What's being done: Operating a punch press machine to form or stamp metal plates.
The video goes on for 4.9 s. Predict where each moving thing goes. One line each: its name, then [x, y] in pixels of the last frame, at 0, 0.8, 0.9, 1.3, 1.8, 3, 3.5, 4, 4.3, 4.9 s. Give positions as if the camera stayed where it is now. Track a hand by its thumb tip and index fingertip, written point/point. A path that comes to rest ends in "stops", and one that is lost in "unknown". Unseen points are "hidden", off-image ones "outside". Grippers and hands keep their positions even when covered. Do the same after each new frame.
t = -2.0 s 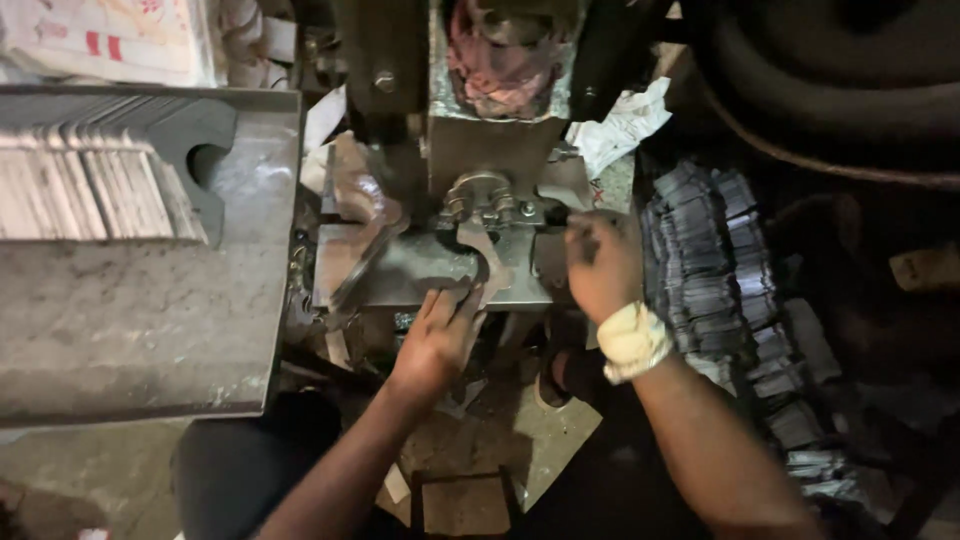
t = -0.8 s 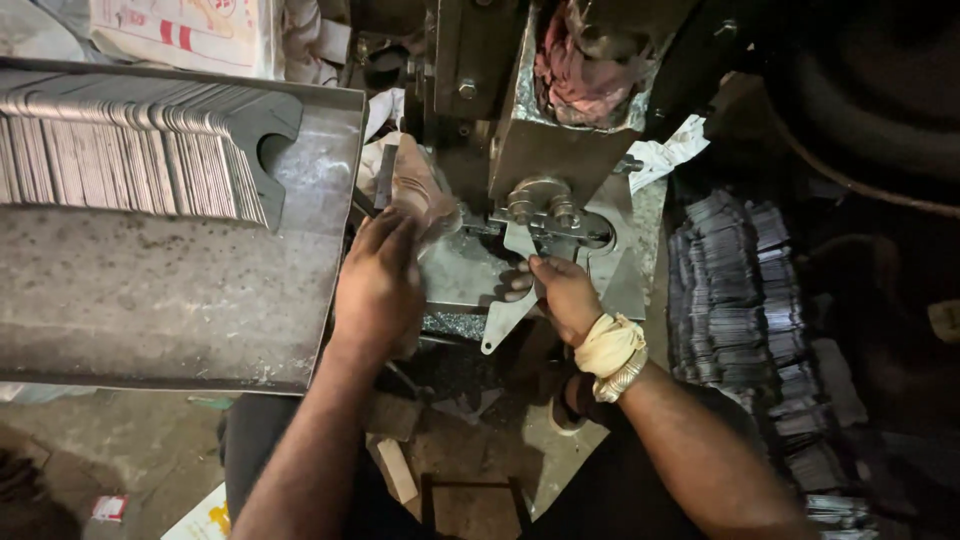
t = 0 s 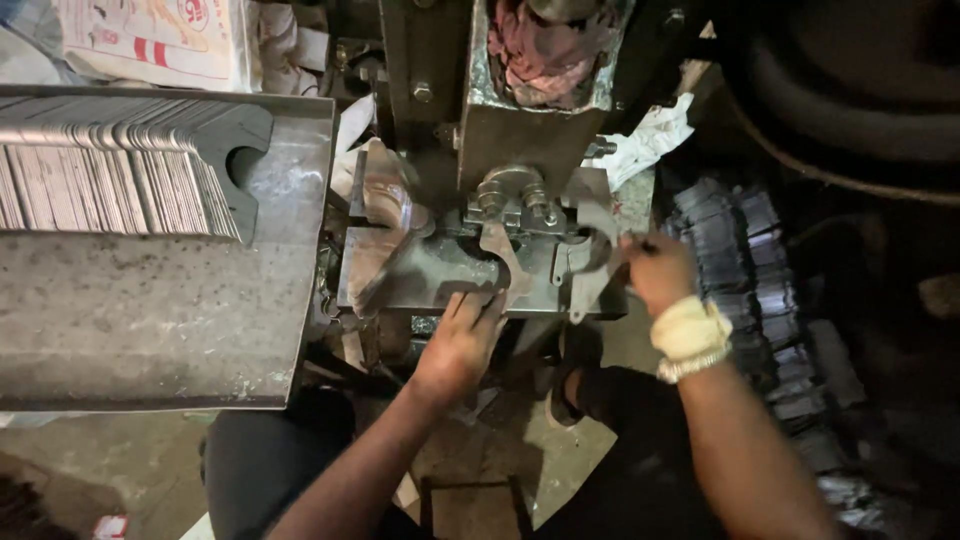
notched flat metal plate: [609, 251] [595, 232] [595, 232] [595, 232] [595, 232] hidden hidden hidden hidden hidden
notched flat metal plate: [514, 279] [506, 272] [504, 272] [522, 296] [510, 283] [590, 215] [599, 227] stops
notched flat metal plate: [411, 220] [411, 220] [411, 220] [411, 220] [411, 220] [504, 272] [509, 274] [515, 290] [510, 279] [526, 294]
notched flat metal plate: hidden hidden hidden hidden hidden [401, 220] [401, 220] [401, 220] [401, 220] [502, 281]
left hand: [500, 322]/[502, 291] [494, 330]/[498, 300] [493, 336]/[495, 309] [383, 267]/[367, 232] [375, 255]/[373, 229] [488, 320]/[493, 284] [490, 331]/[496, 299] [380, 274]/[374, 225] [377, 275]/[378, 228] [469, 334]/[485, 303]
right hand: [620, 240]/[624, 242] [516, 320]/[499, 276] [512, 321]/[493, 283] [515, 275]/[505, 288] [501, 255]/[490, 271] [600, 202]/[613, 191] [511, 312]/[496, 272] [513, 262]/[497, 274] [505, 253]/[492, 266] [535, 279]/[526, 278]

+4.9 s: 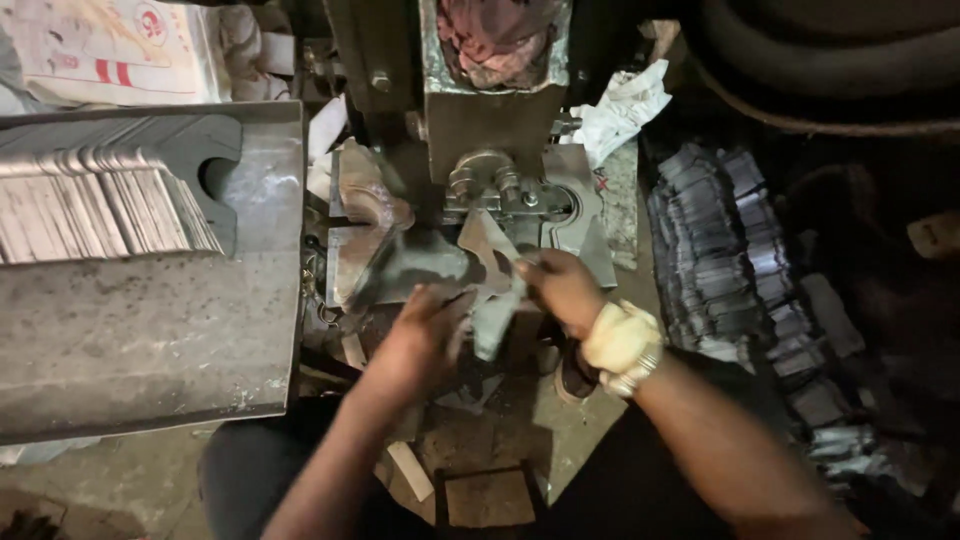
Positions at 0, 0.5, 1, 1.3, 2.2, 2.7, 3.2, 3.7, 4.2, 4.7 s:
notched flat metal plate: [519, 282] [590, 222] [588, 200] [587, 206] [587, 206] [587, 206] hidden hidden hidden hidden
notched flat metal plate: [489, 270] [503, 264] [505, 265] [497, 262] [505, 273] [534, 287] [597, 210] [589, 200] stops
notched flat metal plate: [387, 218] [387, 218] [387, 218] [387, 218] [387, 218] [493, 273] [505, 260] [510, 262] [515, 292] [506, 263]
left hand: [461, 327]/[475, 293] [488, 321]/[493, 286] [483, 320]/[492, 281] [484, 326]/[492, 292] [370, 257]/[366, 228] [471, 324]/[478, 290] [497, 311]/[496, 277] [495, 311]/[501, 277] [409, 289]/[400, 237] [375, 251]/[365, 222]
right hand: [526, 266]/[518, 267] [592, 207]/[596, 204] [593, 190]/[597, 173] [525, 297]/[494, 257] [499, 247]/[484, 260] [533, 268]/[531, 274] [598, 185]/[604, 182] [552, 255]/[549, 235] [509, 290]/[505, 290] [497, 237]/[491, 251]

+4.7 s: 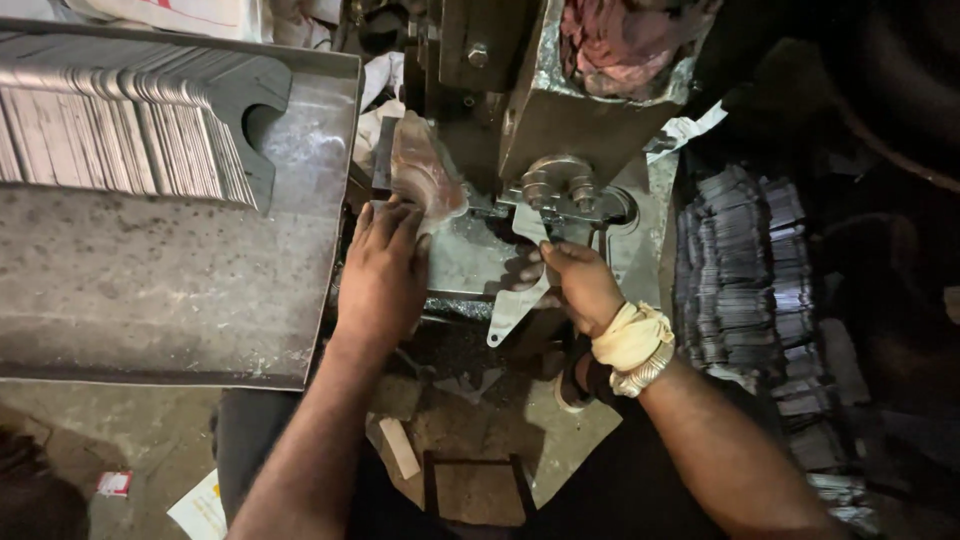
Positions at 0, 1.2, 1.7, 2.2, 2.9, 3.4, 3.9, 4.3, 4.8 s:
notched flat metal plate: [546, 273] [632, 220] [645, 225] [645, 225] [645, 225] hidden hidden hidden hidden
notched flat metal plate: [441, 195] [544, 270] [548, 268] [555, 296] [535, 278] [660, 270] [641, 221] stops
notched flat metal plate: hidden [442, 207] [442, 207] [442, 207] [513, 277] [554, 270] [550, 274] [552, 274] [555, 298]
left hand: [423, 244]/[417, 211] [520, 330]/[530, 297] [527, 329]/[543, 294] [419, 256]/[414, 216] [473, 327]/[482, 301] [532, 325]/[536, 289] [532, 324]/[535, 292] [532, 331]/[544, 297] [435, 270]/[426, 217]
right hand: [544, 246]/[534, 259] [644, 207]/[650, 200] [560, 315]/[551, 267] [550, 276]/[533, 285] [540, 255]/[535, 274] [663, 260]/[661, 262] [652, 206]/[664, 202] [569, 309]/[560, 268] [551, 279]/[540, 289]

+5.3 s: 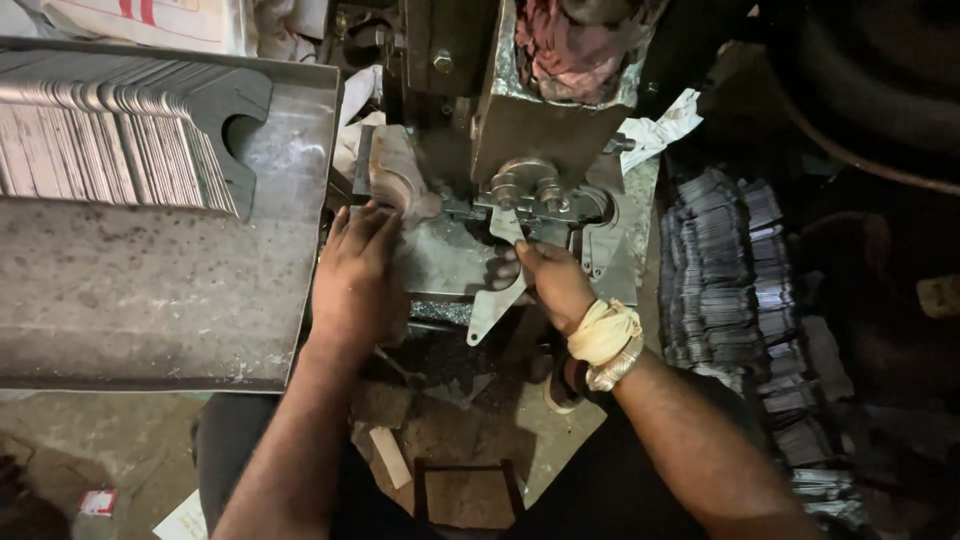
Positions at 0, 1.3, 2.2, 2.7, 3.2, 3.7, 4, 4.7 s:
notched flat metal plate: [523, 273] [614, 211] [628, 213] [628, 213] [628, 213] hidden hidden hidden
notched flat metal plate: [420, 199] [525, 267] [535, 293] [526, 273] [584, 298] [630, 219] [632, 211] [632, 211]
rust-stained notched metal plate: hidden [412, 205] [412, 205] [430, 195] [528, 270] [535, 266] [536, 270] [527, 312]
left hand: [387, 252]/[394, 213] [508, 322]/[512, 285] [392, 268]/[384, 231] [401, 260]/[404, 219] [505, 322]/[508, 293] [501, 322]/[515, 278] [508, 318]/[518, 279] [422, 271]/[419, 223]
right hand: [521, 243]/[512, 257] [624, 205]/[630, 198] [526, 272]/[515, 282] [523, 244]/[513, 254] [591, 274]/[588, 270] [633, 203]/[637, 201] [630, 222]/[639, 213] [521, 289]/[518, 296]

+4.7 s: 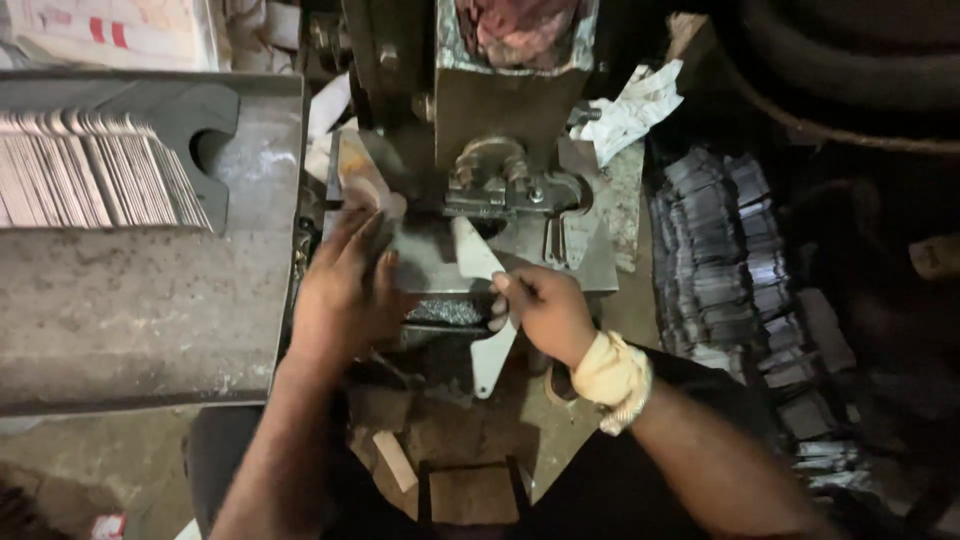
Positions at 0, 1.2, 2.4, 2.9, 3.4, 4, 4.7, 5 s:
rust-stained notched metal plate: [507, 303] [608, 268] [599, 205] [599, 205] [599, 205] hidden hidden hidden
rust-stained notched metal plate: [384, 198] [510, 255] [487, 284] [498, 265] [500, 262] [630, 243] [600, 207] [600, 207]
notched flat metal plate: hidden [377, 206] [377, 206] [377, 206] [417, 203] [507, 263] [507, 258] [478, 306]
left hand: [394, 268]/[387, 222] [488, 310]/[494, 274] [467, 349]/[470, 299] [356, 253]/[352, 217] [399, 278]/[409, 242] [486, 322]/[493, 287] [488, 309]/[492, 276] [449, 334]/[452, 309]
right hand: [498, 281]/[497, 288] [600, 257]/[599, 255] [501, 318]/[477, 286] [493, 239]/[481, 250] [498, 237]/[486, 246] [631, 228]/[628, 227] [570, 249]/[567, 230] [492, 326]/[478, 301]

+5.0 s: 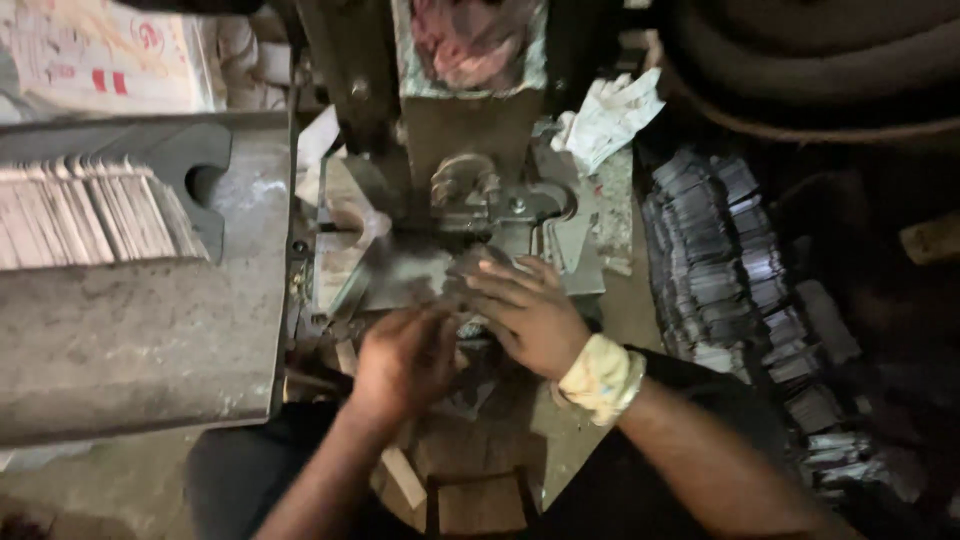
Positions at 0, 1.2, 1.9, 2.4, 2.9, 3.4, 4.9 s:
notched flat metal plate: [473, 300] [494, 268] [597, 193] [596, 196] [596, 196] [596, 196] hidden
notched flat metal plate: [369, 225] [460, 260] [502, 253] [495, 257] [509, 290] [496, 262] [610, 198]
notched flat metal plate: hidden [381, 210] [381, 210] [381, 210] [381, 210] [381, 210] [513, 262]
left hand: [446, 328]/[449, 304] [442, 324]/[451, 288] [479, 312]/[488, 270] [482, 306]/[484, 265] [373, 261]/[361, 220] [353, 260]/[357, 222] [486, 320]/[496, 285]
right hand: [487, 320]/[473, 296] [504, 248]/[499, 257] [598, 180]/[604, 176] [522, 288]/[499, 250] [502, 275]/[491, 282] [491, 238]/[480, 248] [626, 169]/[615, 178]

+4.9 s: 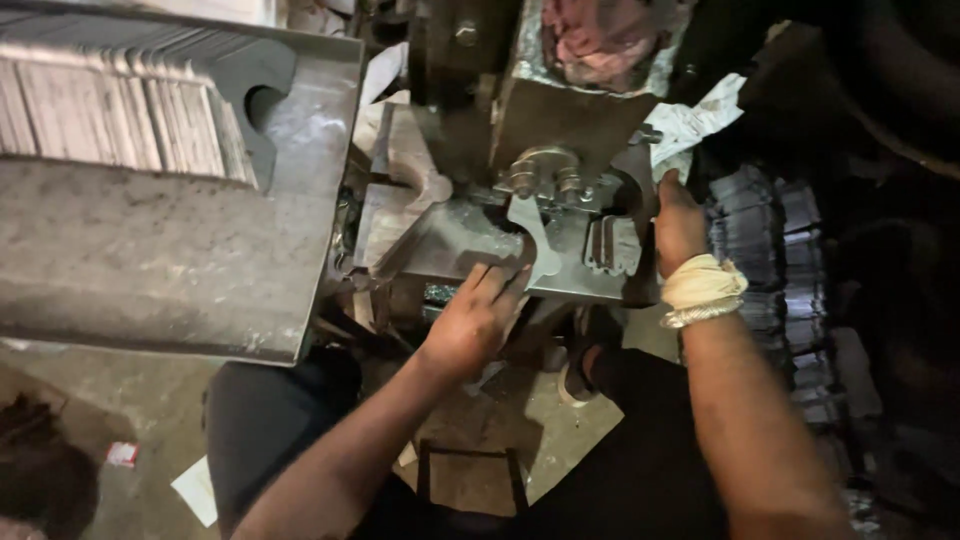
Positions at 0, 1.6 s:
left hand: [511, 314]/[526, 280] [430, 265]/[427, 226]

